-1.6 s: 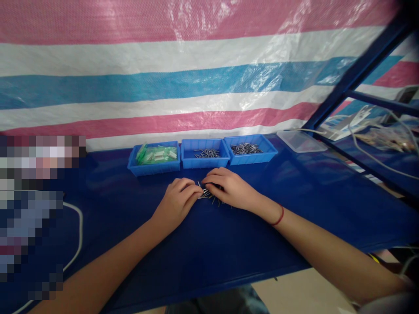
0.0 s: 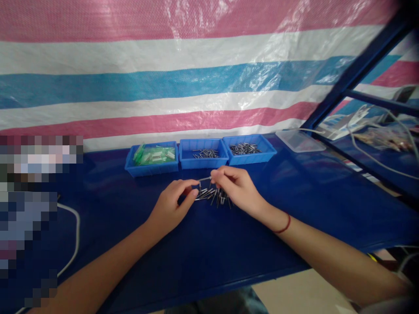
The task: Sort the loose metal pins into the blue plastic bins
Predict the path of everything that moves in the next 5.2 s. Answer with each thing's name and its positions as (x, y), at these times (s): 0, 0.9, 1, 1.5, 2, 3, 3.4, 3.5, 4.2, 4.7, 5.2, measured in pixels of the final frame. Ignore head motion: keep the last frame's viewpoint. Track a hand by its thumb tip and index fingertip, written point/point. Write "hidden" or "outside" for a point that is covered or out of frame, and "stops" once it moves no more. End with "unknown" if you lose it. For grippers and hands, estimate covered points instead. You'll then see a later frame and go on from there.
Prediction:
left hand: (196, 192)/(199, 187) (194, 191)/(196, 193) (196, 191)/(197, 194) (199, 195)/(198, 196) (196, 193)/(192, 196) (196, 194)/(196, 195) (194, 191)/(193, 187) (194, 191)/(192, 185) (194, 192)/(195, 191) (196, 192)/(198, 192) (190, 187)/(191, 184)
right hand: (215, 171)/(217, 184) (204, 192)/(201, 190) (203, 192)/(202, 191) (204, 193)/(202, 193) (205, 193)/(200, 195) (207, 184)/(206, 190) (203, 195)/(199, 196) (202, 195)/(199, 197) (203, 194)/(201, 197) (208, 190)/(205, 191) (243, 147)/(234, 155)

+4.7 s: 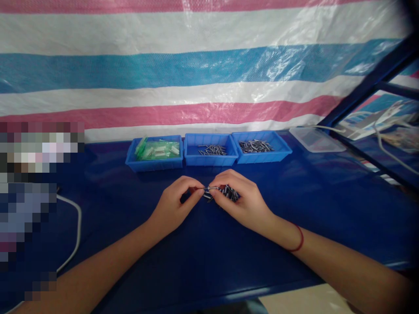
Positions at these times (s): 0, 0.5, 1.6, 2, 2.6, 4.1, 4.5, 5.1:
left hand: (202, 192)/(203, 192) (194, 186)/(196, 182) (202, 196)/(201, 198) (201, 192)/(199, 183) (199, 191)/(200, 188) (206, 201)/(213, 194) (198, 192)/(205, 191) (196, 191)/(207, 184)
right hand: (215, 191)/(212, 192) (257, 144)/(245, 152) (212, 190)/(209, 194) (208, 196)/(205, 197) (210, 193)/(205, 196) (255, 141)/(245, 145) (226, 165)/(221, 170) (207, 196)/(208, 201)

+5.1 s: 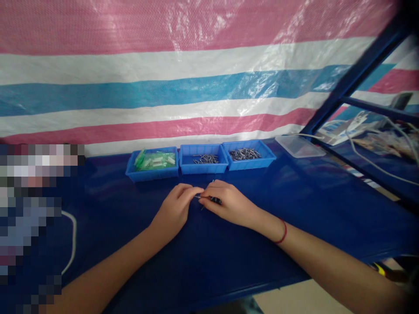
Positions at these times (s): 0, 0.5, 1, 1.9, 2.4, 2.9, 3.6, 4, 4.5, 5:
thin metal pin: (198, 196) (198, 191) (198, 193) (204, 186) hidden hidden hidden hidden hidden hidden
thin metal pin: hidden hidden hidden hidden (207, 197) (196, 196) (196, 189) (198, 191) (202, 191) (207, 197)
left hand: (191, 197)/(201, 191) (193, 193)/(193, 193) (193, 195)/(194, 193) (196, 197)/(199, 192) (206, 216)/(213, 205) (195, 200)/(201, 194) (193, 195)/(190, 190) (192, 195)/(192, 194) (193, 196)/(194, 195) (198, 201)/(202, 201)
right hand: (201, 202)/(203, 207) (203, 195)/(201, 200) (204, 197)/(203, 202) (214, 181)/(220, 192) (243, 151)/(244, 154) (215, 178)/(214, 176) (205, 190)/(204, 196) (204, 193)/(202, 199) (206, 194)/(207, 197) (209, 200)/(214, 205)

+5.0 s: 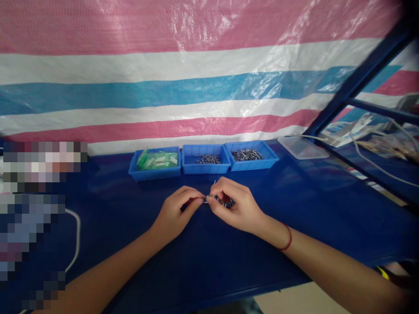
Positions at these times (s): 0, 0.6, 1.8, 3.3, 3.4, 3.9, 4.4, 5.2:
thin metal pin: (205, 202) (205, 202) (200, 195) hidden hidden hidden hidden hidden
pile of loose metal pins: (225, 202) (225, 202) hidden (225, 200) (225, 197) (220, 196) (215, 209) (215, 209)
left hand: (200, 201)/(204, 201) (199, 204)/(201, 201) (196, 196)/(198, 195) (219, 224)/(230, 211) (217, 219)/(227, 209) (203, 201)/(207, 198) (199, 196)/(199, 197) (196, 192)/(197, 193)
right hand: (211, 200)/(216, 205) (246, 151)/(242, 158) (205, 202)/(201, 203) (242, 151)/(234, 159) (237, 155)/(231, 161) (225, 169)/(223, 173) (211, 189)/(209, 192) (205, 195)/(200, 197)

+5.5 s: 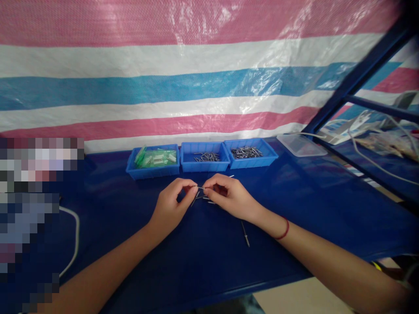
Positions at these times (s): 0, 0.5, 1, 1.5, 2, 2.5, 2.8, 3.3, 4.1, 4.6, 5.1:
thin metal pin: hidden hidden (196, 197) (197, 193) (202, 188) (202, 190) (199, 191) hidden hidden hidden hidden
thin metal pin: hidden hidden (202, 198) (202, 198) (202, 198) (202, 198) (202, 198) (202, 198) (199, 187) stops
left hand: (194, 190)/(196, 190) (198, 194)/(200, 195) (197, 204)/(194, 193) (192, 194)/(192, 195) (197, 194)/(198, 195) (198, 195)/(199, 194) (197, 195)/(197, 193) (194, 198)/(197, 192) (195, 193)/(194, 184) stops
right hand: (206, 192)/(204, 194) (209, 189)/(212, 197) (244, 148)/(237, 153) (217, 174)/(214, 178) (207, 189)/(205, 189) (208, 192)/(203, 192) (209, 193)/(203, 192) (240, 150)/(235, 154) (204, 193)/(201, 199) (205, 193)/(200, 196) (206, 190)/(206, 192)

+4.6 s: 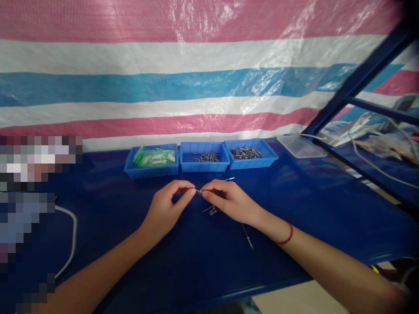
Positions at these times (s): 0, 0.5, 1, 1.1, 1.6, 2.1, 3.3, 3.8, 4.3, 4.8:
thin metal pin: hidden hidden hidden hidden hidden (202, 195) (202, 195) (199, 195) (215, 164) hidden
left hand: (193, 192)/(193, 190) (193, 193)/(195, 191) (197, 196)/(197, 195) (197, 197)/(198, 195) (212, 219)/(218, 212) (199, 201)/(207, 193) (201, 197)/(195, 199) (202, 201)/(199, 198) (199, 201)/(199, 191) (195, 200)/(194, 201)
right hand: (204, 194)/(199, 197) (206, 191)/(205, 192) (206, 193)/(207, 192) (207, 191)/(210, 194) (246, 150)/(239, 154) (217, 175)/(214, 179) (205, 199)/(202, 197) (207, 197)/(202, 195) (220, 171)/(215, 173) (226, 164)/(222, 171)

